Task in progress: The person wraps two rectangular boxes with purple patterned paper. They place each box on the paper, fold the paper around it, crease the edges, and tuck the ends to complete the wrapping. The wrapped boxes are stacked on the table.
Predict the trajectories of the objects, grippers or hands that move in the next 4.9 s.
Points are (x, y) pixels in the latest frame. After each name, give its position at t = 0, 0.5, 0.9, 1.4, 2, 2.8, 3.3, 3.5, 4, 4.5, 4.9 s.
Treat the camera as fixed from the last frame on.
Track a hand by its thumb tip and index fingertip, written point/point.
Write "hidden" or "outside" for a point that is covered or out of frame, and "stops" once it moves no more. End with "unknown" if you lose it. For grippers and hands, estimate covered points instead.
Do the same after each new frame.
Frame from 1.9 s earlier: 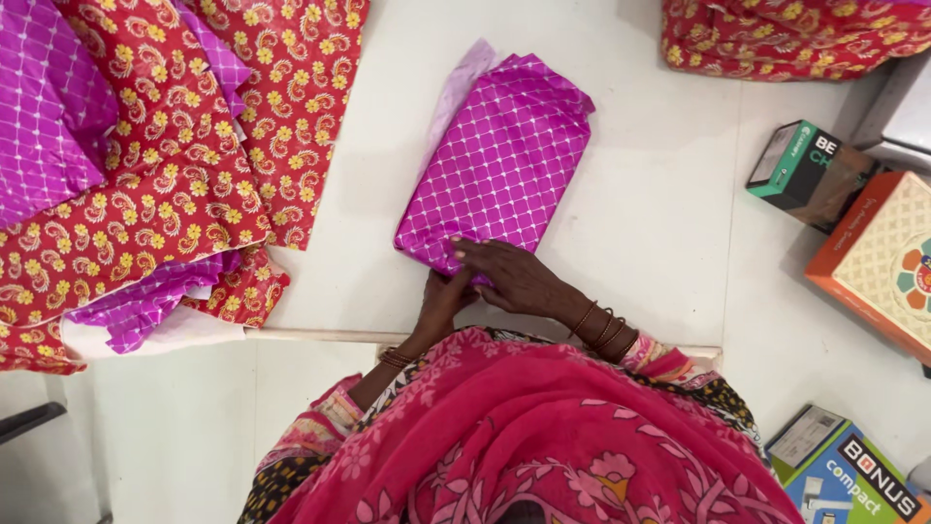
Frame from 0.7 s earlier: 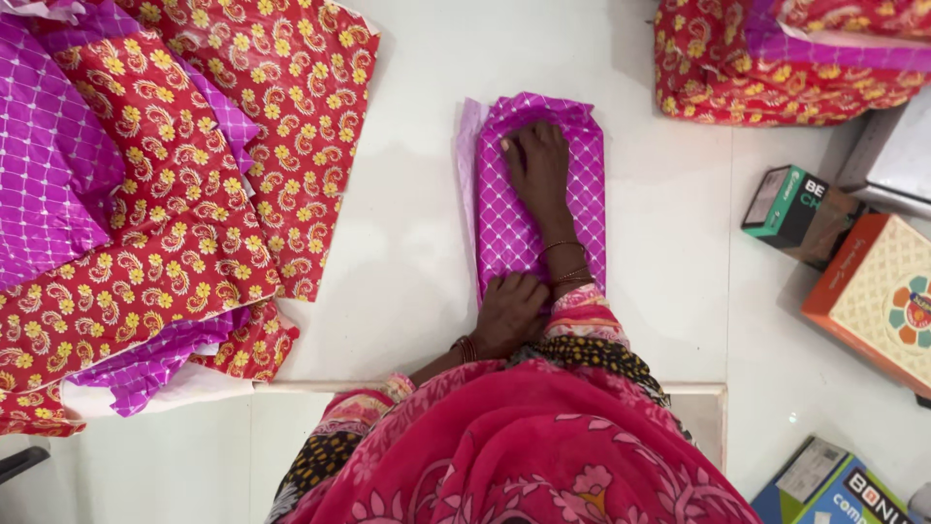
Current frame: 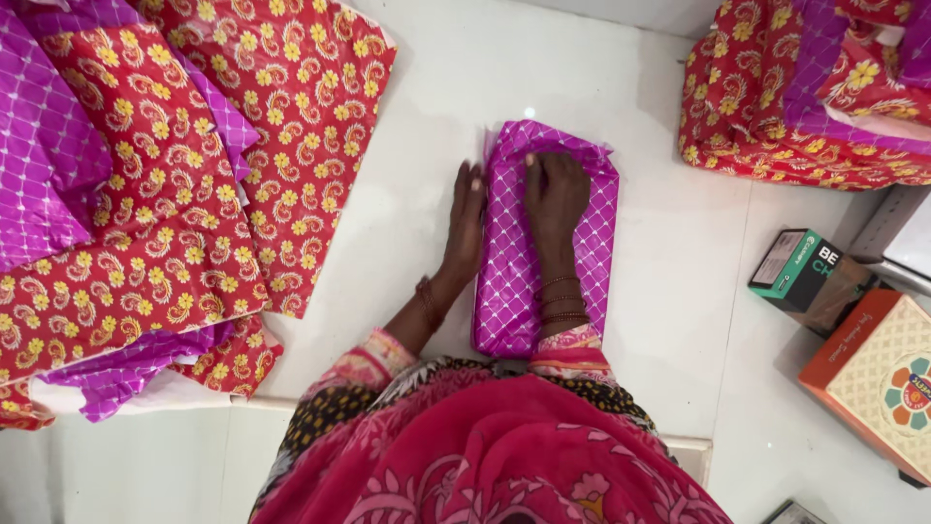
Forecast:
left hand: (476, 187)/(469, 167) (512, 168)/(471, 139) (521, 146)/(498, 91) (616, 123)/(610, 117) (581, 168)/(564, 168) (482, 152)/(494, 158) (528, 158)/(518, 161) (541, 160)/(509, 177) (541, 150)/(520, 169) (510, 153)/(503, 132) (523, 153)/(529, 175)
right hand: (530, 157)/(532, 165) (520, 168)/(519, 163) (640, 154)/(654, 144) (680, 170)/(691, 156) (606, 165)/(610, 166) (515, 167)/(509, 162) (552, 168)/(545, 154) (626, 169)/(653, 163) (616, 159)/(619, 173) (618, 153)/(618, 171) (652, 162)/(642, 161)

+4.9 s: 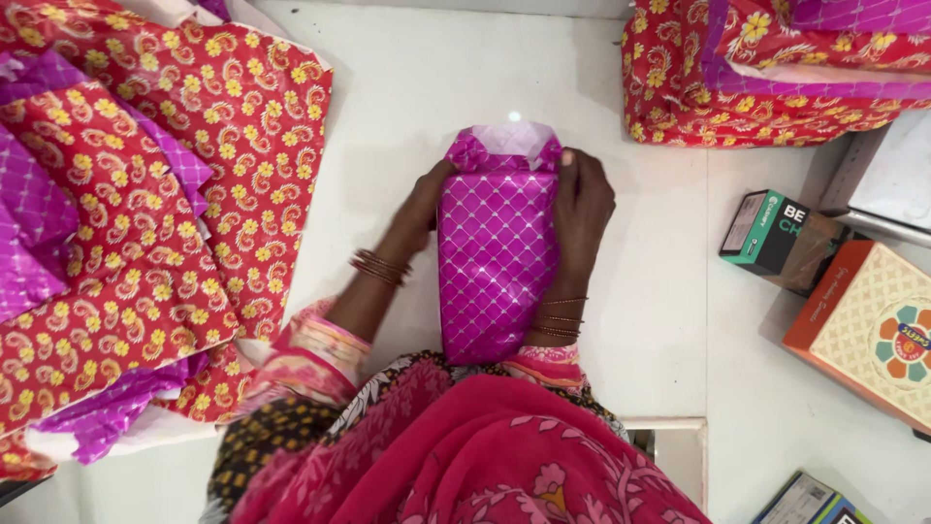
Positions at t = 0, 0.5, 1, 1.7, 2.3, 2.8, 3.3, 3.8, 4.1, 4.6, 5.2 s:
box wrapped in purple patterned paper: (498, 250) (529, 253) (533, 371) (508, 418) (511, 443) (518, 440) (516, 412) (497, 424) (499, 410) (495, 425) (488, 453)
left hand: (455, 162)/(470, 182) (474, 208)/(481, 209) (477, 387)/(493, 304) (473, 423)/(485, 365) (470, 425)/(482, 369) (472, 426)/(486, 370) (468, 427)/(483, 372) (466, 412)/(474, 352) (466, 401)/(470, 344) (460, 394)/(473, 376) (427, 411)/(445, 438)
right hand: (569, 152)/(566, 152) (612, 227)/(608, 222) (590, 392)/(626, 318) (585, 399)/(678, 391) (634, 458)/(621, 447) (694, 455)/(676, 440) (613, 388)/(643, 352) (586, 438)/(574, 432) (574, 410)/(612, 352) (585, 400)/(551, 379) (571, 438)/(544, 434)

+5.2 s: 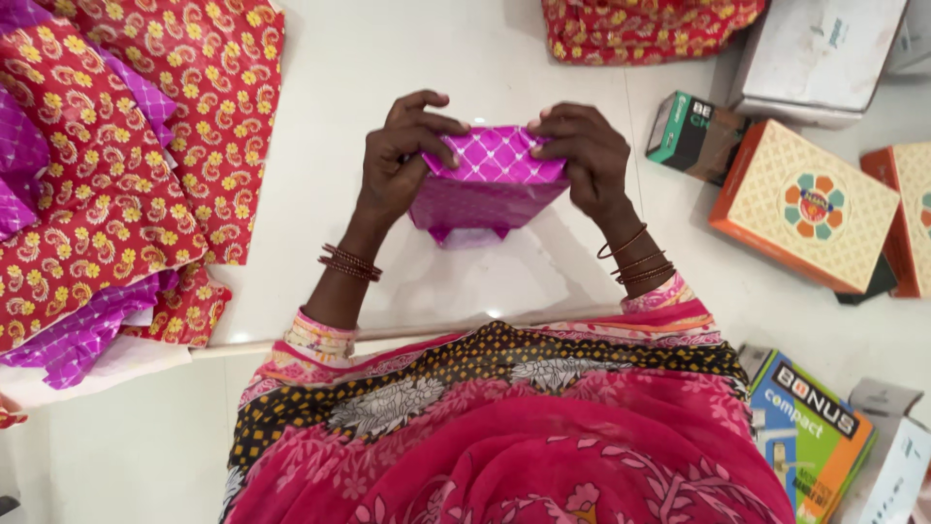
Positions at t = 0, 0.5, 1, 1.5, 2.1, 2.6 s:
box wrapped in purple patterned paper: (490, 180) (483, 160) (490, 147) (499, 159) (454, 160) (423, 206)
left hand: (433, 156)/(452, 163) (423, 129)/(442, 133) (475, 143)/(446, 146) (473, 168)/(463, 123) (452, 174)/(440, 140) (398, 231)/(331, 201)
right hand: (561, 155)/(538, 148) (537, 145)/(526, 136) (530, 146)/(535, 146) (528, 191)/(525, 158) (466, 209)/(490, 199) (430, 309)/(422, 251)

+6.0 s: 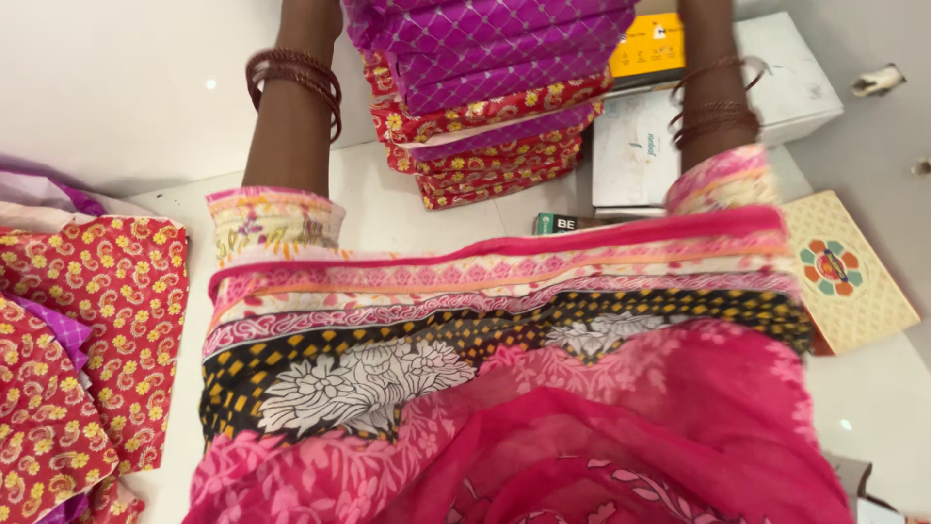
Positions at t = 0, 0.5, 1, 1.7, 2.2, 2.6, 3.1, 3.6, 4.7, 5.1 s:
cream and orange sweets box: (844, 271) (844, 271) (844, 271) (536, 353) (280, 449) (276, 415) stops
large purple patterned wrapping sheet: hidden hidden hidden hidden hidden hidden hidden (49, 495) outside outside
folded purple patterned wrapping sheet: hidden hidden hidden hidden hidden hidden (24, 412) outside (93, 387) (141, 350)
red paisley wrapping sheet: (44, 408) (44, 408) (44, 408) (44, 408) (44, 408) (44, 408) outside outside outside outside
right hand: outside (562, 264)/(576, 241) (717, 345)/(761, 342) (628, 372)/(630, 361) (298, 440)/(293, 418) (127, 520)/(112, 499) (90, 444)/(81, 420) (53, 384)/(66, 383) (194, 232)/(169, 224) (257, 197)/(230, 188)

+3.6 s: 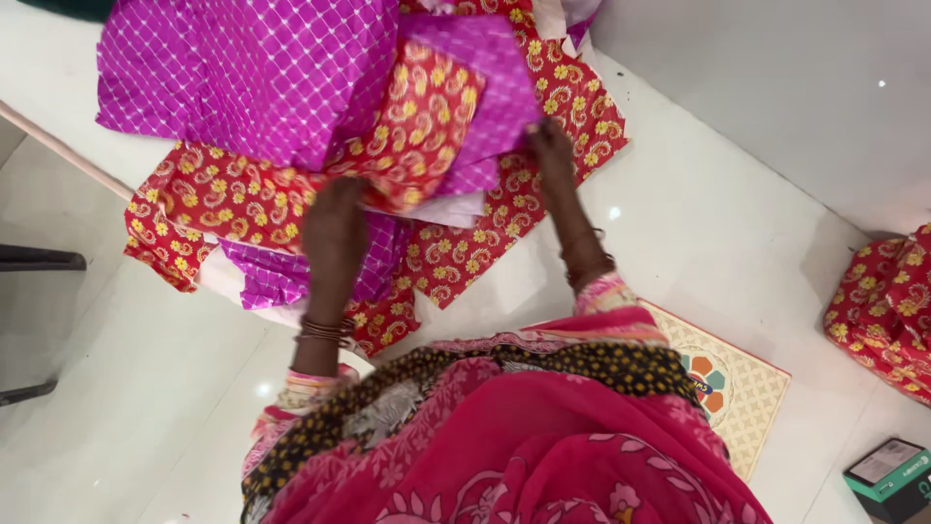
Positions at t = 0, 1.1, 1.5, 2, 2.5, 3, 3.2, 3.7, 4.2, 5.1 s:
cream and orange sweets box: (716, 384) (716, 384) (716, 384) (716, 384) (716, 384) (716, 384) (716, 384) (686, 371) (696, 412) (741, 416)
large purple patterned wrapping sheet: (463, 204) (874, 178) outside (907, 153) (907, 153) (907, 153) (907, 153) (907, 153) (685, 182) (727, 258)
folded purple patterned wrapping sheet: (487, 102) (659, 215) (646, 194) (638, 180) (620, 168) (614, 240) (489, 92) (350, 82) (346, 102) (346, 102)
red paisley wrapping sheet: (349, 167) (254, 208) stops
left hand: (364, 200)/(371, 184) (570, 204)/(567, 160) (585, 285)/(628, 231) (668, 130)/(712, 109) (608, 126)/(605, 66) (596, 171)/(611, 153) (405, 44)/(412, 45) (337, 75)/(289, 58) (589, 227)/(602, 214) unknown
right hand: (530, 127)/(529, 131) outside outside (783, 225)/(816, 205) (703, 219)/(717, 206) (671, 346)/(651, 334) (702, 328)/(669, 297) (629, 282)/(644, 270) (653, 345)/(668, 329) (723, 328)/(787, 316)

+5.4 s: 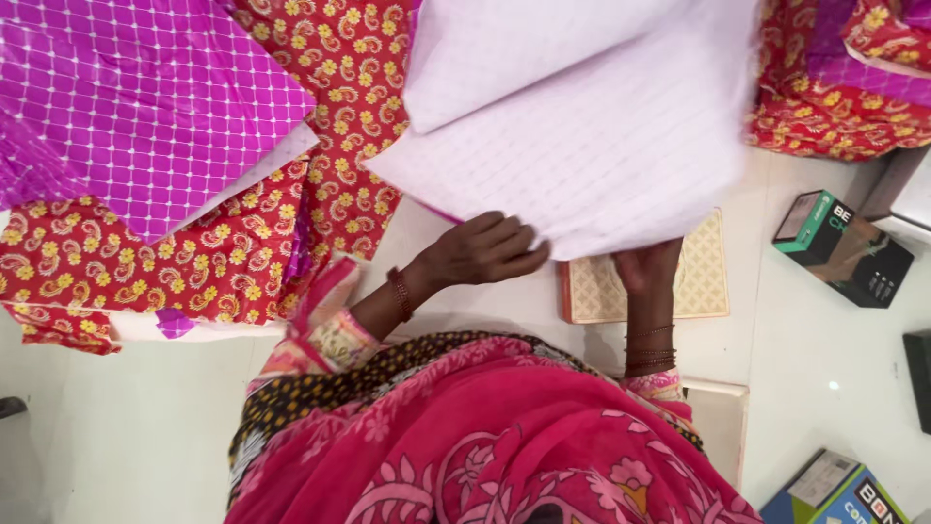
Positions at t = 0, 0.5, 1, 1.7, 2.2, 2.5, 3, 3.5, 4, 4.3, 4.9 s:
cream and orange sweets box: (646, 279) (646, 279) (646, 279) (646, 279) (646, 279) (704, 278) (722, 307) (538, 220) (454, 227) (454, 227) (464, 234)
large purple patterned wrapping sheet: (575, 124) (549, 147) (540, 130) (568, 76) (426, 329) stops
left hand: (531, 249)/(548, 241) (465, 215)/(460, 161) (368, 56)/(367, 61) outside (582, 329)/(578, 324) (575, 365)/(557, 322) (616, 391)/(598, 330) (442, 285)/(421, 243) (375, 287)/(367, 257) (375, 288)/(369, 257) (374, 319)/(383, 301)
right hand: (683, 209)/(643, 187) (615, 245)/(651, 205) (606, 249)/(634, 208) (601, 256)/(625, 224) (726, 288)/(754, 284) (723, 302)/(737, 291) (772, 334)/(774, 330) (613, 283)/(628, 260) (530, 279)/(542, 263) (526, 284)/(542, 263) (528, 343)/(527, 330)

